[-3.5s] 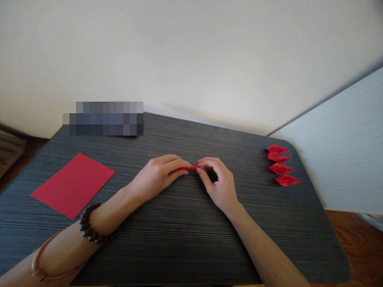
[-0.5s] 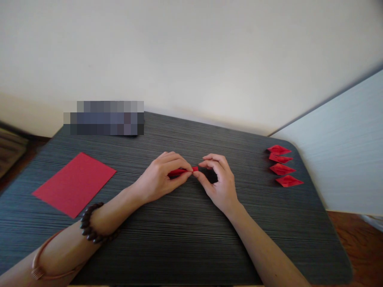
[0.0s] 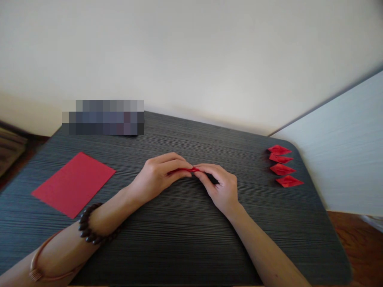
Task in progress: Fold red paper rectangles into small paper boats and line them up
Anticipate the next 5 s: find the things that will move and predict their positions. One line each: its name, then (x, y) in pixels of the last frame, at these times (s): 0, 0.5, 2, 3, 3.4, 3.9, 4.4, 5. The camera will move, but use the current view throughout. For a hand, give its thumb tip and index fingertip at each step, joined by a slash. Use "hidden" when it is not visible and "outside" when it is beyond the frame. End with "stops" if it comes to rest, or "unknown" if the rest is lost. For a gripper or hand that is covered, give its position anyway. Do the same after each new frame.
red folded paper boat: (181, 170) (182, 167) (189, 164) (185, 171) (181, 173) (175, 175) stops
left hand: (190, 172)/(193, 169) (189, 172)/(192, 163) (191, 171)/(184, 166) (193, 180)/(189, 172) (194, 178)/(194, 180) (194, 175)/(192, 188) (192, 177)/(193, 184) (191, 176)/(190, 180)
right hand: (198, 173)/(193, 171) (203, 169)/(199, 167) (206, 169)/(206, 166) (202, 172)/(201, 171) (199, 173)/(197, 173) (195, 180)/(194, 178) (198, 174)/(196, 182) (194, 179)/(195, 183)

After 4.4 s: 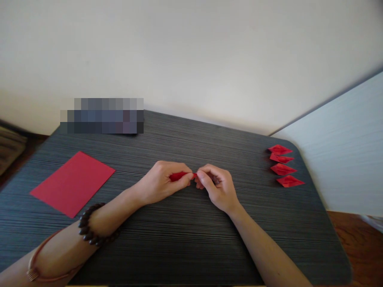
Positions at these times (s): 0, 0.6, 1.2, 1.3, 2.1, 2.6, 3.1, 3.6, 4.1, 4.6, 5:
red folded paper boat: (177, 176) (176, 173) (177, 175) (177, 174) (176, 172) (190, 169) (191, 170) (195, 172) (202, 175) stops
left hand: (192, 176)/(193, 183) (191, 175)/(190, 180) (190, 178)/(191, 180) (189, 178)/(190, 180) (191, 175)/(191, 176) (191, 174)/(194, 171) (193, 175)/(196, 174) (193, 174)/(190, 167) (190, 171)/(186, 168) (189, 170)/(190, 167) (187, 168)/(188, 167)
right hand: (198, 173)/(196, 181) (194, 179)/(195, 182) (197, 179)/(196, 183) (197, 178)/(195, 182) (198, 175)/(198, 178) (201, 172)/(201, 173) (199, 175)/(199, 177) (198, 177)/(198, 177) (199, 176)/(195, 173) stops

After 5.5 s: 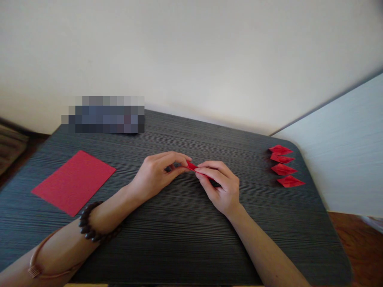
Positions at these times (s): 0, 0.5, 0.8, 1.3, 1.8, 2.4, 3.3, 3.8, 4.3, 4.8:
red folded paper boat: (202, 174) (204, 172) (206, 172) (206, 171) (207, 171) (206, 173) (197, 156) (195, 151) stops
left hand: (187, 169)/(187, 168) (189, 168)/(189, 169) (188, 168)/(188, 164) (190, 169)/(189, 162) (188, 172)/(195, 170) (191, 167)/(193, 171) (183, 154)/(182, 158) stops
right hand: (200, 175)/(195, 172) (202, 173)/(197, 170) (202, 173)/(200, 169) (202, 172)/(202, 166) (202, 172)/(203, 165) (201, 173)/(200, 168) (205, 165)/(207, 156) (214, 161)/(208, 160) (209, 163)/(208, 161) (212, 161)/(208, 160)

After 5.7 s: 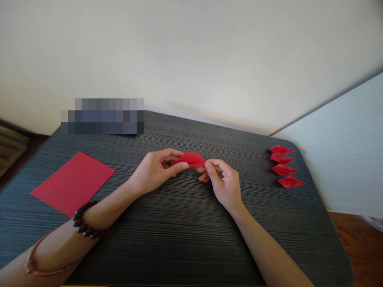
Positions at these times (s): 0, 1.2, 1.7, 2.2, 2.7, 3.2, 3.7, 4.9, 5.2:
red folded paper boat: (191, 160) (187, 160) (186, 165) (189, 165) (190, 169) (192, 170) (190, 167) (190, 177) (190, 176)
left hand: (188, 164)/(187, 158) (190, 169)/(190, 149) (191, 174)/(189, 160) (190, 168)/(189, 163) (189, 171)/(189, 164) (190, 172)/(190, 159) (188, 173)/(191, 159) (183, 174)/(188, 162) (185, 172)/(190, 167)
right hand: (207, 164)/(203, 164) (203, 170)/(199, 162) (193, 180)/(197, 171) (198, 176)/(196, 178) (197, 175)/(197, 177) (197, 175)/(198, 181) (195, 177)/(196, 185) (196, 175)/(197, 183) (198, 174)/(196, 182)

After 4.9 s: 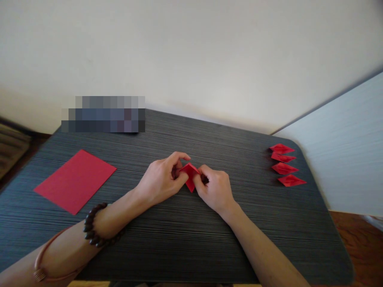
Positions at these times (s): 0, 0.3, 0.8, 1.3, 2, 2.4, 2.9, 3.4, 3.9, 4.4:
left hand: (184, 172)/(189, 160) (186, 170)/(191, 165) (185, 174)/(191, 167) (189, 170)/(193, 162) (189, 163)/(193, 156) (190, 162)/(193, 157) (191, 165)/(195, 159) stops
right hand: (197, 173)/(198, 181) (198, 172)/(197, 180) (197, 175)/(199, 168) (198, 174)/(194, 165) (204, 172)/(193, 170) (204, 174)/(190, 170) (202, 173)/(201, 164) (206, 172)/(199, 166) (203, 169)/(205, 163) (202, 171)/(206, 160)

